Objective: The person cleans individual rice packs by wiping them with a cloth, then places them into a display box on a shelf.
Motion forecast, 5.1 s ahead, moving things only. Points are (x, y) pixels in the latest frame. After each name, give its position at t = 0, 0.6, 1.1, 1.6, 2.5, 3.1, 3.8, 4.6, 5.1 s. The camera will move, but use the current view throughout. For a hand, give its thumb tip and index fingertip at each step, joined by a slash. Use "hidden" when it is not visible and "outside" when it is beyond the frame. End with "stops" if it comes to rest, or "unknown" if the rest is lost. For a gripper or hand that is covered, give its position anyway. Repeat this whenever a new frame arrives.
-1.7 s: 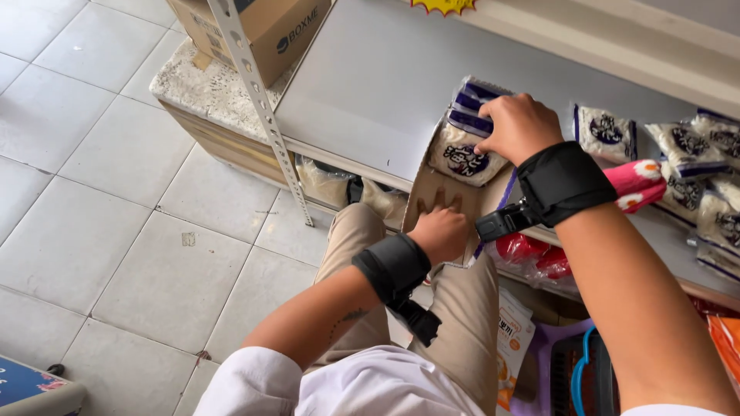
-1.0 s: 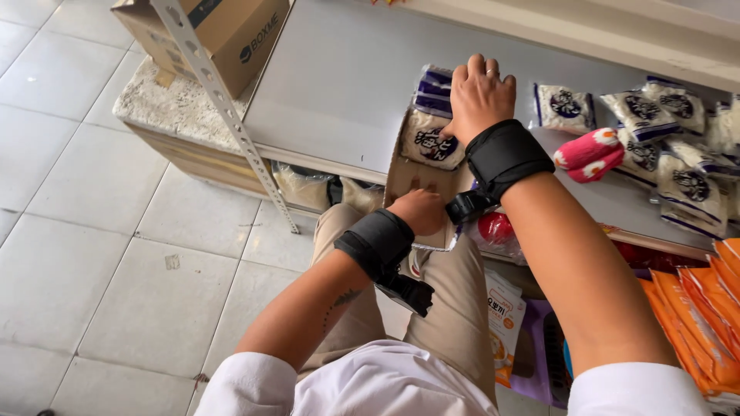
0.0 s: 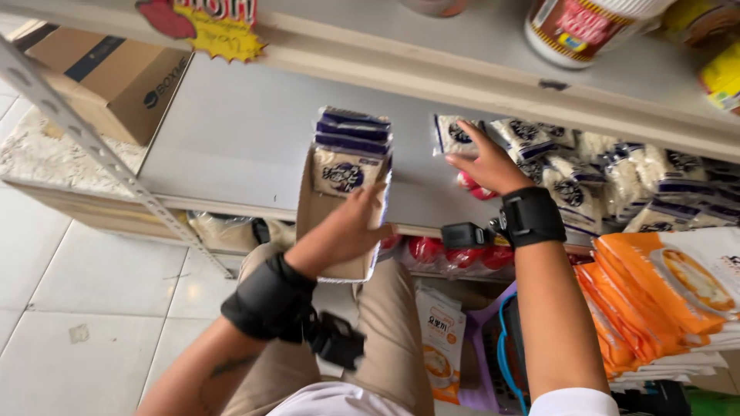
pink flowered cloth: (474, 185) (474, 185) (474, 185) (474, 185) (486, 204) (415, 256) (436, 219) (371, 230) (369, 247)
white and purple food pack: (458, 135) (444, 150) (423, 197) (443, 166) (420, 239) (395, 243) (386, 242) (367, 252) (350, 237)
left hand: (390, 231)/(379, 184) (408, 247)/(413, 221) (422, 258)/(422, 227) (430, 262)/(428, 222) (381, 219)/(411, 199) (356, 221)/(398, 199) (356, 229)/(396, 217) (329, 231)/(380, 229) (317, 225)/(352, 194)
right hand: (446, 160)/(457, 121) (437, 164)/(455, 122) (444, 249)/(416, 195) (464, 184)/(454, 163) (471, 220)/(482, 183) (405, 276)/(401, 244) (427, 238)/(416, 206) (356, 265)/(344, 243) (364, 283)/(343, 263)

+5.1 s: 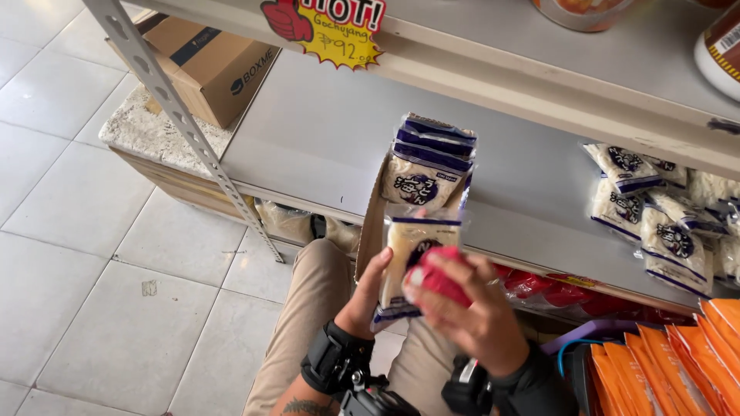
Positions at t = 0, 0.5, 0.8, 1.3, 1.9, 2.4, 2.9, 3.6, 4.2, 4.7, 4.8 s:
pink flowered cloth: (439, 278) (454, 300) (529, 237) (538, 278) (432, 301) (480, 212) (477, 254) (435, 245) (439, 277) (555, 205) (552, 210)
white and purple food pack: (416, 261) (415, 248) (446, 270) (476, 280) (431, 242) (423, 271) (405, 239) (409, 268) (407, 253) (415, 252) (415, 245)
left hand: (389, 246)/(425, 215) (382, 233)/(424, 217) (408, 245)/(437, 230) (455, 252)/(471, 226) (400, 228)/(450, 235) (385, 241)/(440, 236) (359, 217)/(419, 204) (383, 240)/(428, 238) (371, 226)/(418, 221) (391, 232)/(432, 228) (394, 229)/(429, 223)
right hand: (424, 313)/(409, 290) (434, 321)/(426, 298) (507, 249)/(520, 219) (523, 298)/(550, 279) (414, 317)/(413, 288) (446, 234)/(451, 198) (453, 272)/(462, 240) (412, 275)/(414, 240) (414, 303)/(413, 270) (532, 216)/(554, 187) (539, 216)/(562, 190)

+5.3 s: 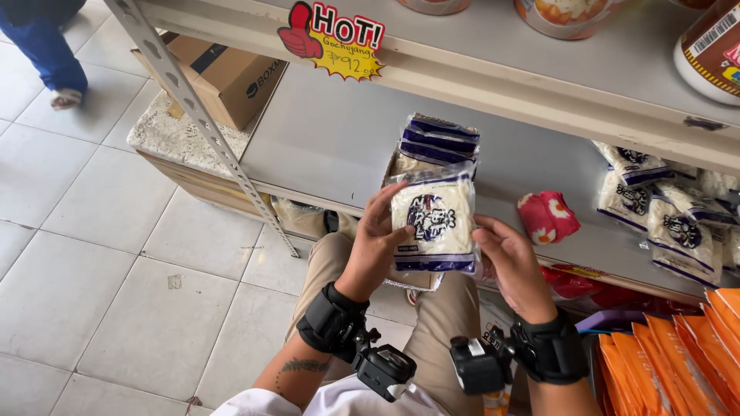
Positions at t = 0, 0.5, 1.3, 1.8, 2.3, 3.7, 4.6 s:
white and purple food pack: (434, 222) (436, 225) (450, 194) (447, 194) (445, 197) (431, 195) (431, 195)
white and purple food pack: (680, 233) (680, 233) (680, 233) (680, 233) (680, 233) (705, 245) (643, 276)
left hand: (413, 233)/(403, 182) (408, 224)/(399, 169) (412, 219)/(391, 160) (436, 177)/(445, 146) (439, 174)/(455, 139) (537, 262)/(545, 223) (557, 246)/(598, 256)
right hand: (489, 231)/(467, 220) (459, 238)/(457, 218) (480, 206)/(492, 188) (445, 190)/(453, 163) (454, 193)/(468, 169) (634, 251)/(672, 214) (617, 304)/(620, 291)

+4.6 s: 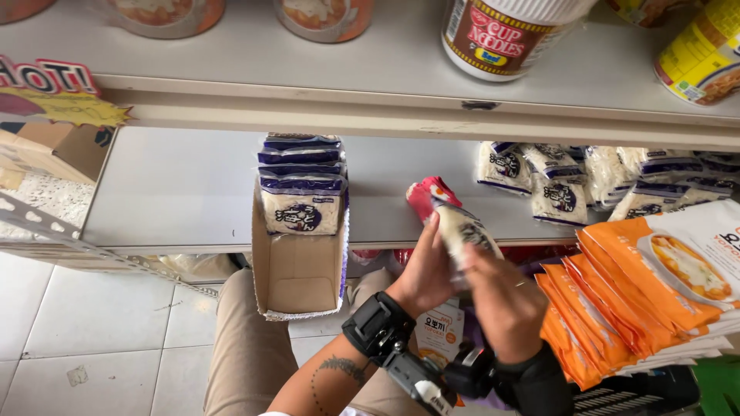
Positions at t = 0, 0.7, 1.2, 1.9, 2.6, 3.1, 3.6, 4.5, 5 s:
pink flowered cloth: (429, 195) (423, 204) (332, 331) (357, 228) (306, 325) (313, 314) (356, 246) (402, 254) (389, 270)
white and purple food pack: (466, 237) (317, 281) (310, 271) (289, 295) (261, 276) (271, 280) (291, 296) (302, 274) (328, 269)
left hand: (431, 222)/(470, 221) (302, 244)/(344, 230) (297, 247)/(344, 233) (285, 260)/(338, 244) (255, 250)/(318, 229) (275, 262)/(309, 236) (286, 268)/(318, 248) (297, 236)/(298, 202) (344, 242)/(377, 229)
right hand: (478, 263)/(475, 251) (420, 221)/(431, 183) (344, 364)/(321, 336) (358, 252)/(342, 217) (315, 354)/(285, 340) (317, 337)/(294, 323) (348, 277)/(343, 248) (400, 271)/(412, 227) (378, 303)/(386, 267)

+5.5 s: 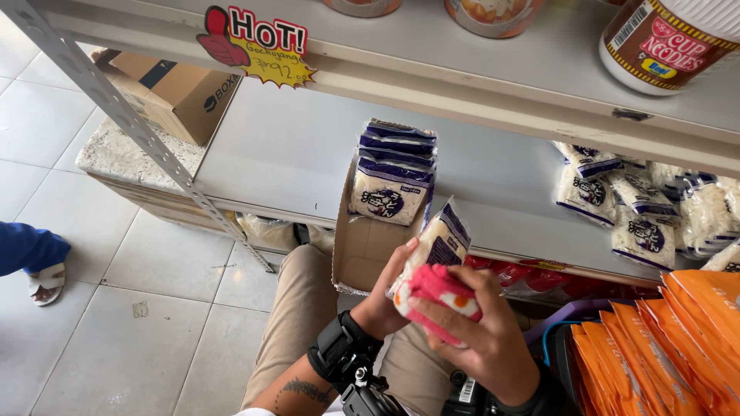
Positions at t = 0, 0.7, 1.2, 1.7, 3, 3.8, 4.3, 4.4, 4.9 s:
pink flowered cloth: (442, 302) (499, 236) (481, 300) (420, 298) (547, 221) stops
white and purple food pack: (437, 248) (422, 276) (421, 265) (437, 260) (417, 276) (401, 221) (404, 198) (404, 198) (402, 210)
left hand: (411, 241)/(454, 251) (400, 244)/(455, 251) (389, 233)/(431, 238) (401, 254)/(439, 263) (406, 258)/(410, 220) (389, 210)/(385, 174) (388, 187)/(394, 157) (386, 189)/(391, 161) (388, 196)/(393, 171)
right hand: (428, 328)/(419, 295) (480, 256)/(481, 223) (457, 317)/(465, 295) (412, 323)/(399, 307) (483, 234)/(524, 190) (428, 223)/(444, 189) (433, 196)/(443, 176) (427, 197)/(433, 177) (424, 209)/(436, 186)

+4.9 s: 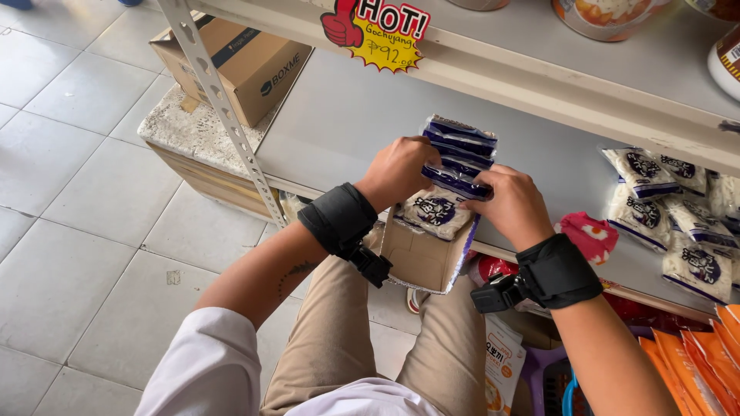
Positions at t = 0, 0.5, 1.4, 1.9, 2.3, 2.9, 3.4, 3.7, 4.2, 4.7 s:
pink flowered cloth: (587, 237) (587, 237) (587, 237) (587, 237) (587, 237) (574, 231) (521, 279) (439, 306) (475, 232) (510, 229)
white and purple food pack: (697, 266) (697, 266) (697, 266) (666, 273) (650, 304) (493, 259) (436, 252) (449, 257) (436, 286) (435, 270)
left hand: (427, 189)/(436, 164) (429, 188)/(442, 157) (552, 284)/(558, 284) (561, 296)/(566, 298) (595, 276)/(628, 305) (451, 223)/(500, 226) (411, 215)/(459, 214) (421, 242)/(438, 224) (422, 250)/(462, 254) (397, 232)/(453, 222)
right hand: (462, 206)/(477, 184) (471, 205)/(494, 174) (635, 289)/(653, 270) (646, 299)/(642, 284) (681, 326)/(684, 310) (572, 252)/(581, 212) (495, 296)/(505, 262) (419, 332)/(413, 317) (448, 255)/(447, 228) (482, 241)/(489, 213)

